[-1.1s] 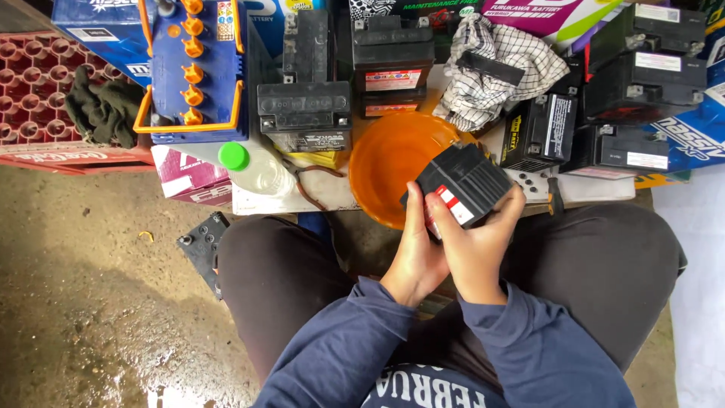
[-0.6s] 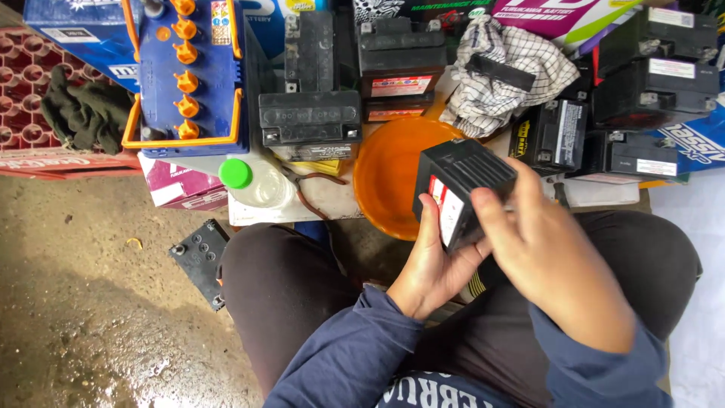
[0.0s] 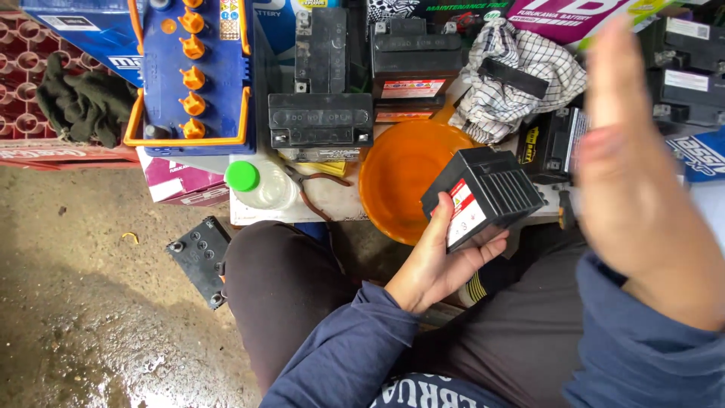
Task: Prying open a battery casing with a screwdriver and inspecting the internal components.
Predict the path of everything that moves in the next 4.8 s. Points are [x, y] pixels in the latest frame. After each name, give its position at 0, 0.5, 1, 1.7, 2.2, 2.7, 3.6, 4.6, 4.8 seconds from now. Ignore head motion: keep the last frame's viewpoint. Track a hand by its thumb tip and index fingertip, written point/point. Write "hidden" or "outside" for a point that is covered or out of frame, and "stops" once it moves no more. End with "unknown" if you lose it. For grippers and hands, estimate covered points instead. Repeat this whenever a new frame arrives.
small black battery with red and white label: [480, 198] [448, 194] [462, 194] [461, 211] [466, 204] [461, 200] [462, 186] [470, 189] [450, 159]
left hand: [441, 194]/[489, 200] [424, 188]/[470, 185] [427, 189]/[472, 191] [446, 199]/[486, 201] [437, 202]/[471, 208] [433, 198]/[470, 196] [439, 229]/[476, 225] [470, 238]/[458, 121] [467, 212]/[424, 103]
right hand: [596, 133]/[597, 16] [450, 196]/[463, 133] [530, 174]/[531, 96] [444, 148]/[450, 98] [547, 98]/[517, 72] [460, 212]/[504, 157] [449, 192]/[488, 132] [491, 166]/[505, 111] [572, 126]/[556, 91]

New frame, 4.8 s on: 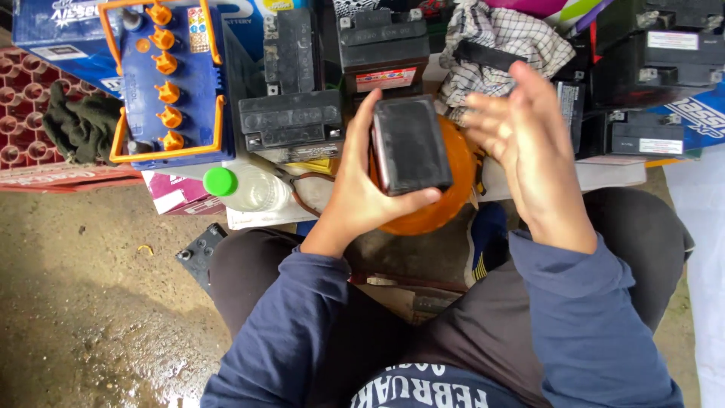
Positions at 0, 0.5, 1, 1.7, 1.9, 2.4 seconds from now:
small black battery with red and white label: [409, 145] [421, 160] [439, 153] [427, 151] [422, 153] [425, 158]
left hand: [432, 195]/[377, 92] [435, 215]/[395, 99] [452, 210]/[417, 90] [437, 196]/[401, 90] [431, 195]/[397, 90] [422, 169]/[403, 98]
right hand: [522, 100]/[512, 67] [637, 81]/[578, 38] [569, 82]/[482, 46] [530, 100]/[456, 72] [608, 83]/[547, 36] [509, 102]/[460, 44]

